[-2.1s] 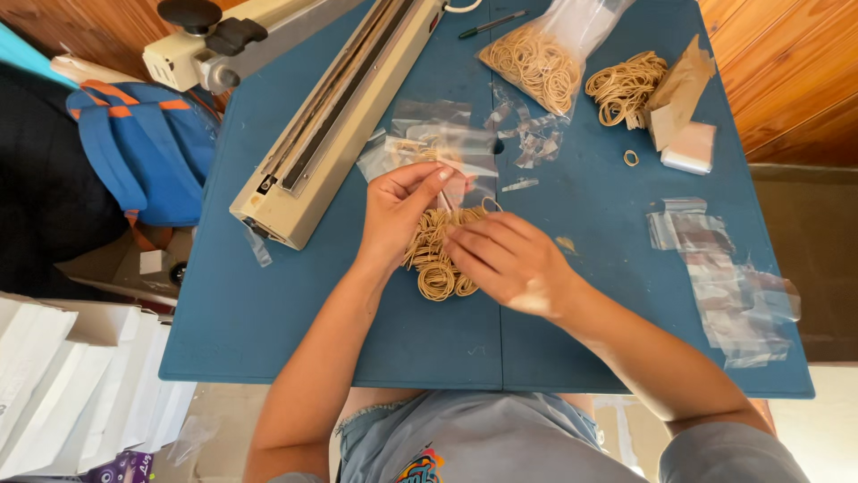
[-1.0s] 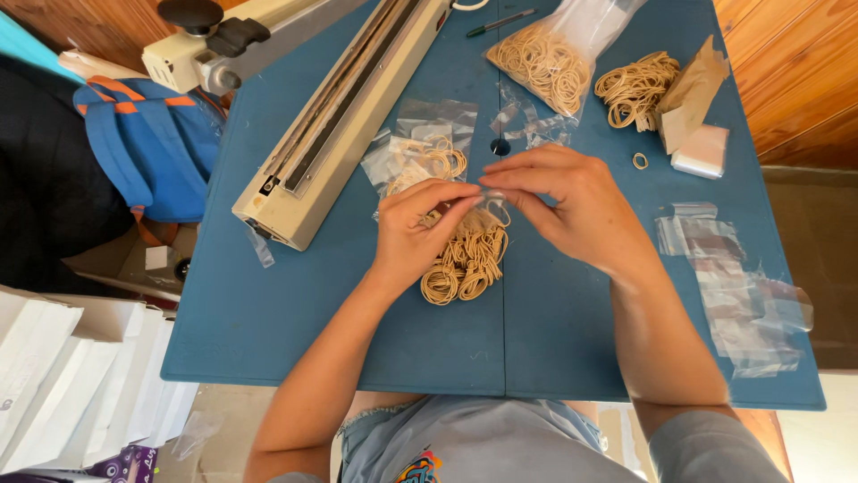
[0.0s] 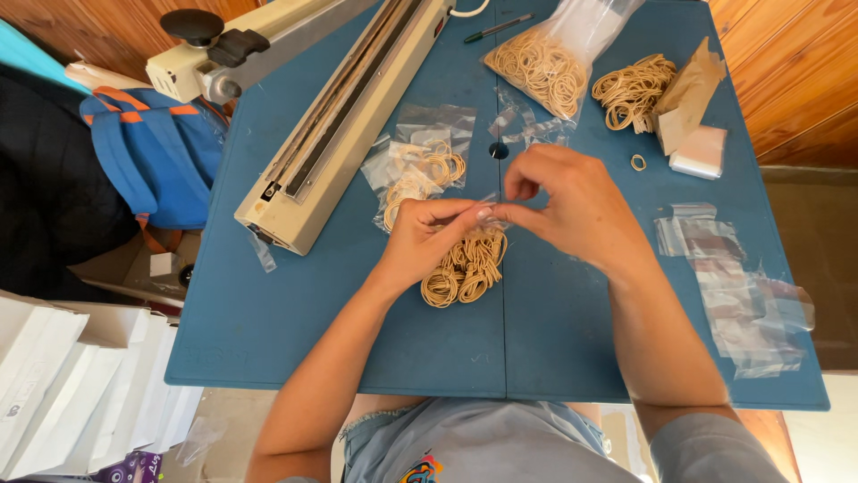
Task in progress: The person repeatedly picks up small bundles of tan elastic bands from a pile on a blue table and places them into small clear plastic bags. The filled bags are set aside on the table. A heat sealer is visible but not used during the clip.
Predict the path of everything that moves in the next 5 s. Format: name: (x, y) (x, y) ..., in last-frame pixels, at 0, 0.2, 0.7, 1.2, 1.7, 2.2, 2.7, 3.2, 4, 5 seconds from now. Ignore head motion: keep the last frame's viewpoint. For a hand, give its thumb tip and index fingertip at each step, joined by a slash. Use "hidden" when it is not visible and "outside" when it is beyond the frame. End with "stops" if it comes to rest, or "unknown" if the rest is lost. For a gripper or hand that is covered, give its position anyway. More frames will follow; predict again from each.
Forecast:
small clear plastic bag: (485, 216) (485, 210) (482, 220) hidden hidden hidden (468, 249) (465, 231) (429, 195) (429, 195)
left hand: (492, 215)/(500, 206) (482, 210)/(487, 200) (482, 224)/(493, 204) (477, 224)/(486, 202) (493, 223)/(505, 203) (493, 223)/(507, 191) (494, 265)/(507, 239) (493, 248)/(490, 232) (471, 206)/(460, 194) (470, 207)/(461, 194)
right hand: (492, 214)/(510, 197) (495, 209)/(498, 193) (492, 227)/(487, 227) (454, 271)/(466, 254) (430, 309)/(446, 257) (449, 313)/(466, 242) (473, 263)/(462, 263) (495, 244)/(460, 220) (488, 229)/(484, 224) (486, 237)/(488, 235)

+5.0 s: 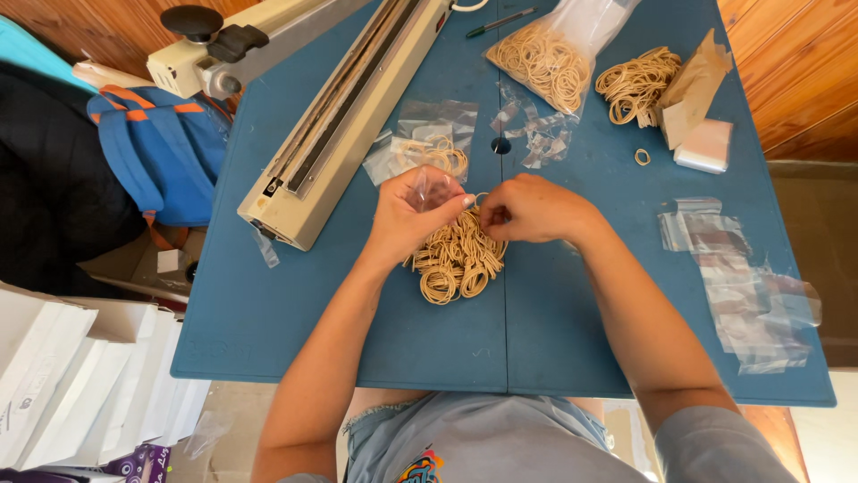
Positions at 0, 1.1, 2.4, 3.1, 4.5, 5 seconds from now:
small bundle of tan elastic bands: (495, 239) (496, 236) (499, 213) (495, 210) (472, 192) (484, 201)
left hand: (470, 204)/(461, 191) (455, 227)/(451, 214) (462, 231)/(457, 216) (487, 225)/(466, 207) (476, 214)/(450, 204) (486, 220)/(461, 208)
right hand: (487, 234)/(489, 232) (500, 239)/(496, 237) (489, 193)/(487, 195) (485, 183)/(480, 177) (485, 164)/(481, 145) (492, 211)/(485, 201)

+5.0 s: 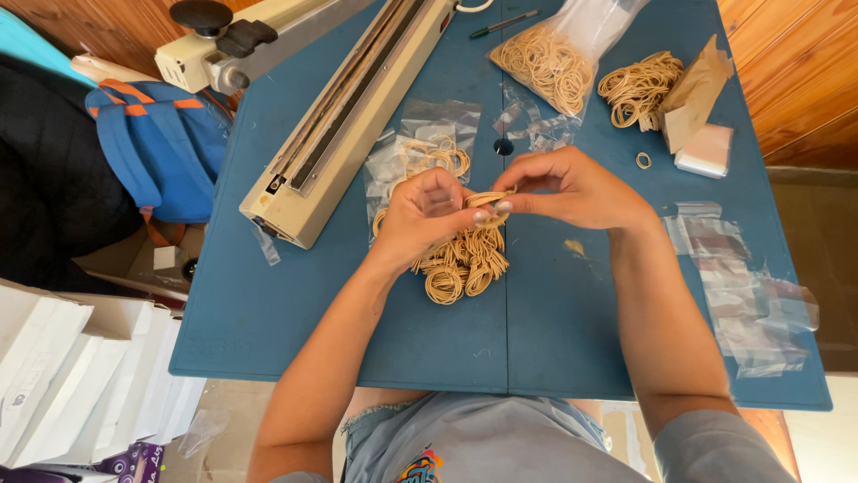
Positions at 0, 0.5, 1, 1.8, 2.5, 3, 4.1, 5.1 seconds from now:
small clear plastic bag: (440, 201) (469, 218) (464, 220) (472, 230) (478, 247) (483, 248) (478, 245) (477, 243)
small bundle of tan elastic bands: (488, 200) (523, 175) (504, 213) (511, 222) (510, 224) (498, 223) (498, 224) (498, 233)
left hand: (490, 219)/(465, 207) (501, 246)/(496, 224) (499, 245)/(493, 221) (506, 255)/(507, 233) (509, 278)/(524, 236) (508, 275)/(519, 252) (506, 271)/(516, 232) (507, 275)/(521, 220)
right hand: (496, 210)/(489, 200) (534, 179)/(535, 159) (508, 233)/(505, 222) (526, 217)/(510, 215) (501, 223)/(496, 218) (498, 228)/(486, 220) (487, 219)/(480, 217) (489, 233)/(478, 232)

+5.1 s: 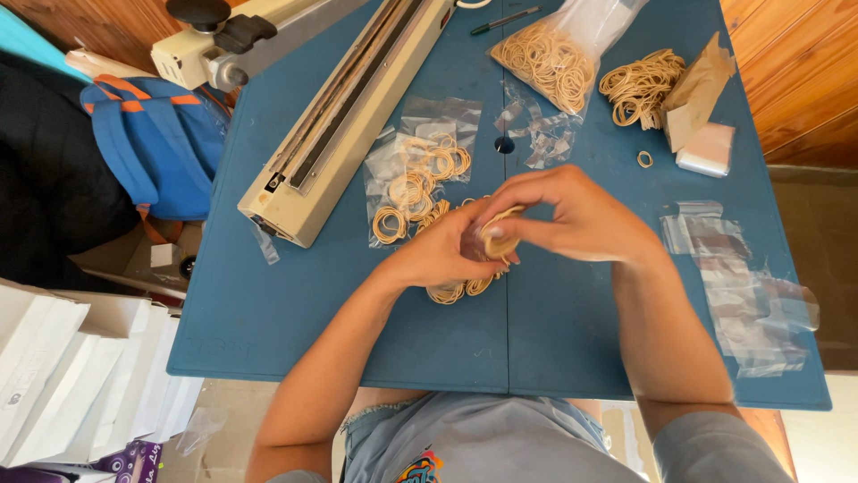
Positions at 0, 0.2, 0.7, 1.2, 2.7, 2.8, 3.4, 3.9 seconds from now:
small bundle of tan elastic bands: (500, 232) (533, 206) (518, 233) (509, 281) (554, 202) (553, 200) (511, 215) (498, 224)
left hand: (508, 274)/(523, 219) (497, 253)/(519, 220) (509, 282)/(532, 220) (496, 280)/(500, 258) (516, 266)/(518, 248) (516, 266)/(517, 246) (525, 259)/(525, 236) (514, 260)/(525, 226)
right hand: (491, 232)/(480, 231) (525, 199)/(515, 194) (511, 230)/(497, 226) (493, 292)/(488, 292) (553, 193)/(544, 183) (549, 191)/(539, 183) (499, 221)/(497, 208) (503, 221)/(484, 218)

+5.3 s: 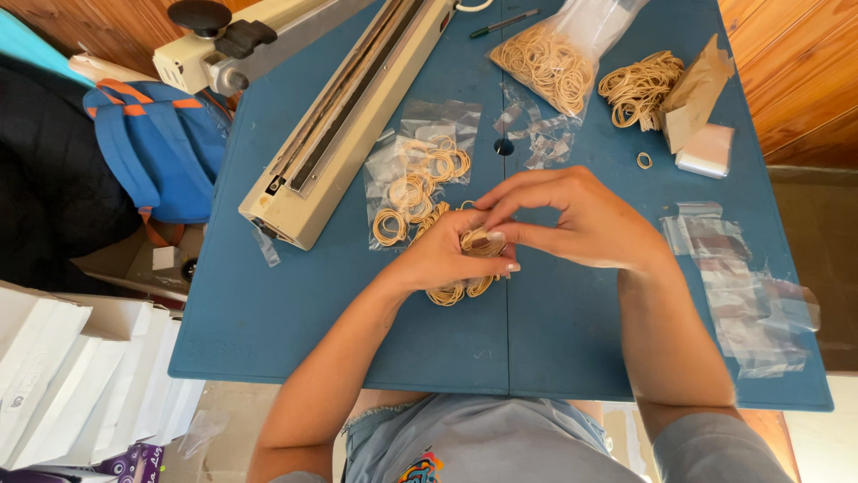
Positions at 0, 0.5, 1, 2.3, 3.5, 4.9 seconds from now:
small clear plastic bag: (484, 244) (528, 211) (539, 207) (508, 226) (527, 203) (503, 196)
small bundle of tan elastic bands: (483, 243) (529, 212) (534, 208) (505, 236) (520, 209) (496, 212)
left hand: (512, 269)/(521, 239) (471, 193)/(487, 167) (513, 269)/(515, 184) (494, 222)/(492, 183) (454, 180)/(456, 158) (486, 199)/(496, 184)
right hand: (496, 236)/(484, 233) (552, 206)/(546, 205) (554, 186)/(549, 186) (527, 211)/(519, 207) (519, 198)/(534, 178) (522, 175)/(513, 166)

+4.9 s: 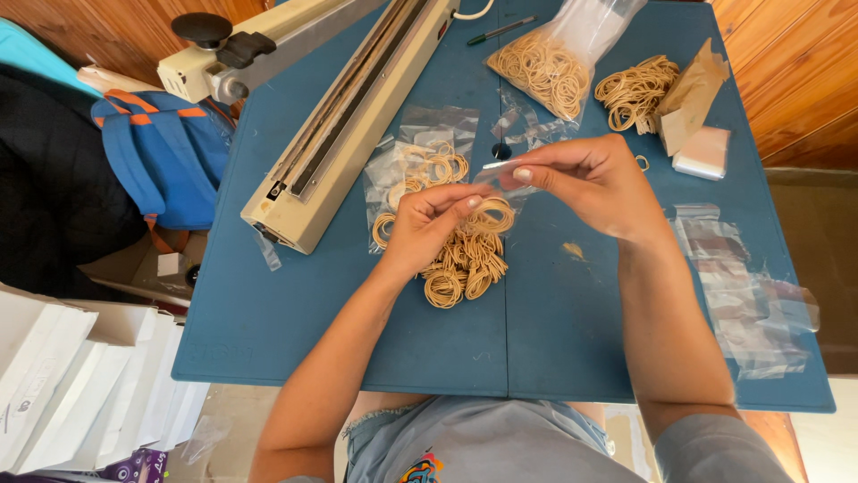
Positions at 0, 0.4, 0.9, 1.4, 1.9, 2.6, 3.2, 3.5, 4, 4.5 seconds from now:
small clear plastic bag: (497, 197) (507, 182) (482, 197) (449, 199) (410, 193) (418, 175) stops
small bundle of tan elastic bands: (492, 213) (503, 190) (484, 204) (448, 213) (410, 203) hidden hidden hidden (412, 203) hidden
small clear plastic bag: hidden hidden hidden hidden hidden (730, 233) (706, 234) (681, 213) (567, 244) (480, 200)
left hand: (483, 201)/(492, 186) (446, 173)/(460, 154) (485, 239)/(479, 160) (454, 183)/(453, 173) (403, 177)/(398, 164) (464, 197)/(453, 165) (480, 199)/(481, 183) (478, 201)/(479, 186) (532, 258)/(530, 222) (459, 183)/(469, 180)
right hand: (516, 176)/(508, 168) (516, 177)/(508, 173) (490, 196)/(485, 192) (525, 163)/(528, 157) (544, 162)/(549, 156) (724, 163)/(738, 158) (689, 223)/(706, 201) (687, 200)/(690, 186) (568, 236)/(543, 201) (526, 235)/(508, 214)

